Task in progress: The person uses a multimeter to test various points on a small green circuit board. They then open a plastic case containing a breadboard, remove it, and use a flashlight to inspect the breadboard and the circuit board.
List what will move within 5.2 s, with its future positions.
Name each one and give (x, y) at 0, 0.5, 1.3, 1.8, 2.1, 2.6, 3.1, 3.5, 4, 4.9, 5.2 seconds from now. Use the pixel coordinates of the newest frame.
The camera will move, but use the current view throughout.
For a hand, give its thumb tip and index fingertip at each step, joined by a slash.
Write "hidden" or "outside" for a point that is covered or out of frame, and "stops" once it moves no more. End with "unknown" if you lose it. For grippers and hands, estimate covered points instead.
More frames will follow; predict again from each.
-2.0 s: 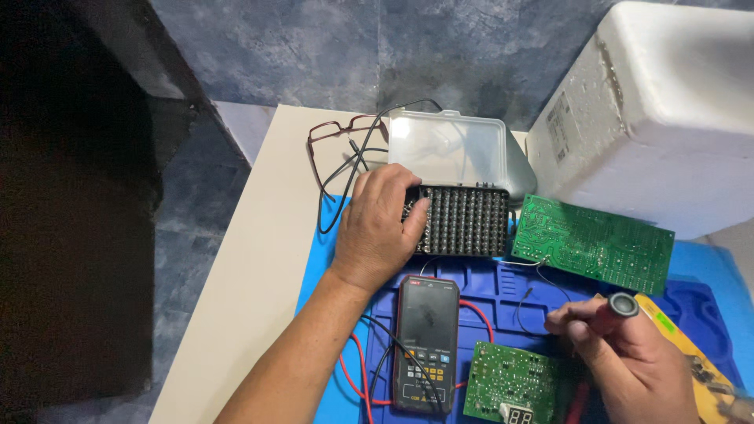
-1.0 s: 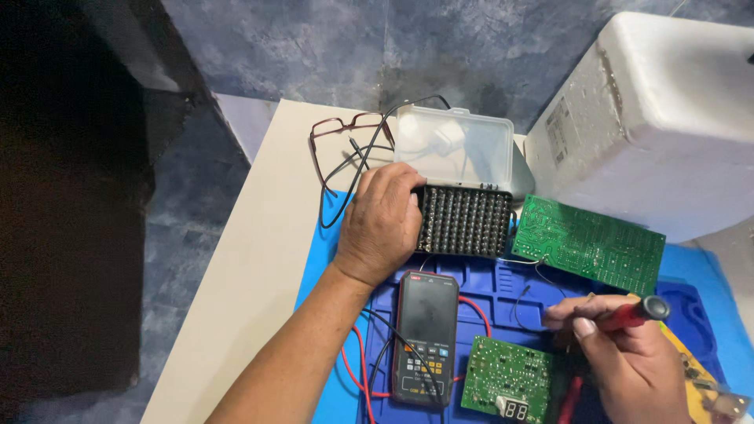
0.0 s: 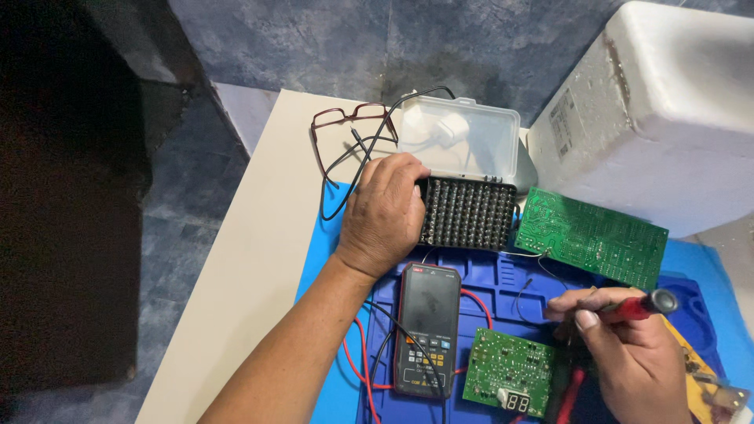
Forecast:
red and black screwdriver: (620, 311) (620, 312) (623, 312) (624, 314) (626, 312) (645, 318) (590, 306) (550, 311) (511, 299) (490, 295) (491, 294)
right hand: (585, 314)/(584, 308) (584, 313)/(582, 309) (585, 313)/(575, 311) (589, 314)/(584, 312) (591, 314)/(587, 315) (605, 315)/(600, 308) (576, 306)/(567, 305) (524, 305)/(522, 289) (514, 309)/(491, 250) (490, 305)/(474, 243) (488, 303)/(475, 246)

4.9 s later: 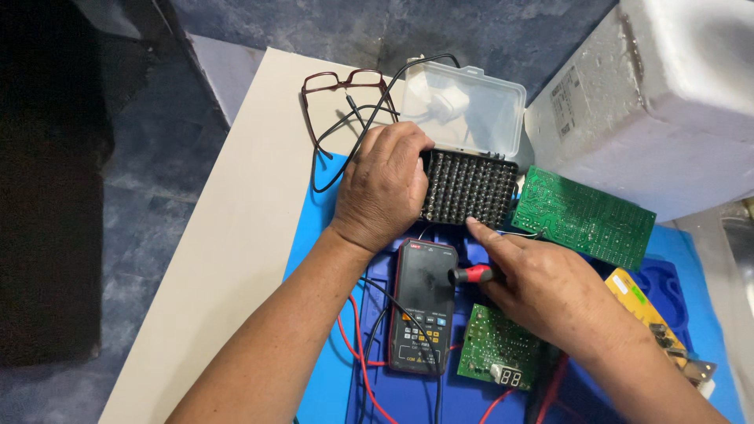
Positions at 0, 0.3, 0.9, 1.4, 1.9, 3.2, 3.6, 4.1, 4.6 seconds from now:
red and black screwdriver: (483, 273) (485, 273) (471, 256) (475, 255) (477, 202) (467, 163) (490, 155) (465, 155) (506, 134)
right hand: (483, 284)/(470, 221) (482, 281)/(471, 224) (474, 268)/(463, 199) (476, 266)/(463, 203) (476, 210)/(474, 188) (461, 181)/(478, 176) (477, 174)/(495, 177) (463, 173)/(480, 173) (492, 161)/(503, 168)

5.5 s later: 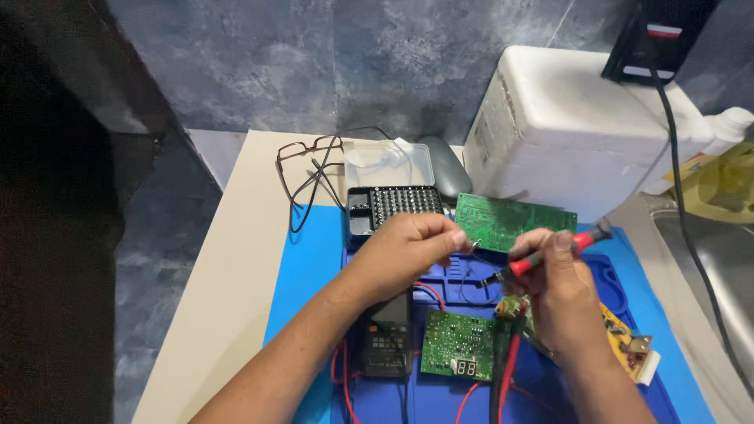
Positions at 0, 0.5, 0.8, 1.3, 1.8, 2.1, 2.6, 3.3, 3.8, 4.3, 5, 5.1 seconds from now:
red and black screwdriver: (545, 256) (556, 261) (565, 261) (555, 261) (545, 260) (531, 262) (537, 264) (522, 286) (474, 302) (470, 300) (476, 295) (477, 293)
red and black multimeter: (388, 330) (388, 330) (388, 330) (389, 324) (390, 319) (389, 313) (380, 286) (408, 281) (398, 295) stops
small metal screwdriver bit: (475, 244) (481, 255) (483, 246) (482, 244) (479, 252) (463, 258) (469, 265) (447, 309) (405, 305) (403, 303) (409, 299) (410, 299)
left hand: (464, 241)/(470, 253) (478, 235)/(476, 240) (477, 229)/(475, 234) (477, 237)/(475, 243) (417, 301)/(380, 277) (414, 306)/(372, 252) (379, 254)/(398, 246) (387, 228)/(432, 241) (379, 240)/(417, 240) (379, 236)/(423, 246) (377, 237)/(414, 238) (377, 238)/(413, 237)
right hand: (560, 233)/(515, 254) (567, 258)/(560, 253) (578, 261)/(568, 255) (559, 267)/(557, 251) (535, 255)/(533, 251) (520, 259)/(524, 252) (526, 267)/(533, 256) (508, 305)/(585, 238) (464, 318)/(512, 279) (462, 313)/(507, 278) (472, 294)/(519, 276) (474, 291)/(520, 273)

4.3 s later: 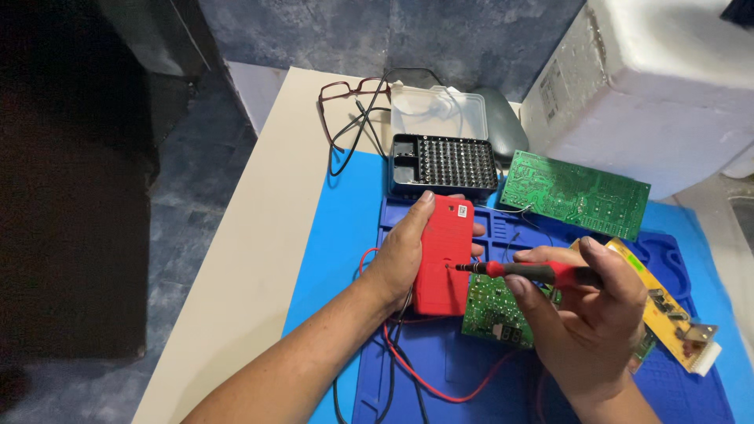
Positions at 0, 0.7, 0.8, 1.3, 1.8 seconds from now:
right hand: (515, 285)/(585, 251) (529, 267)/(589, 252) (530, 263)/(589, 249) (531, 259)/(591, 250) (530, 271)/(573, 257)

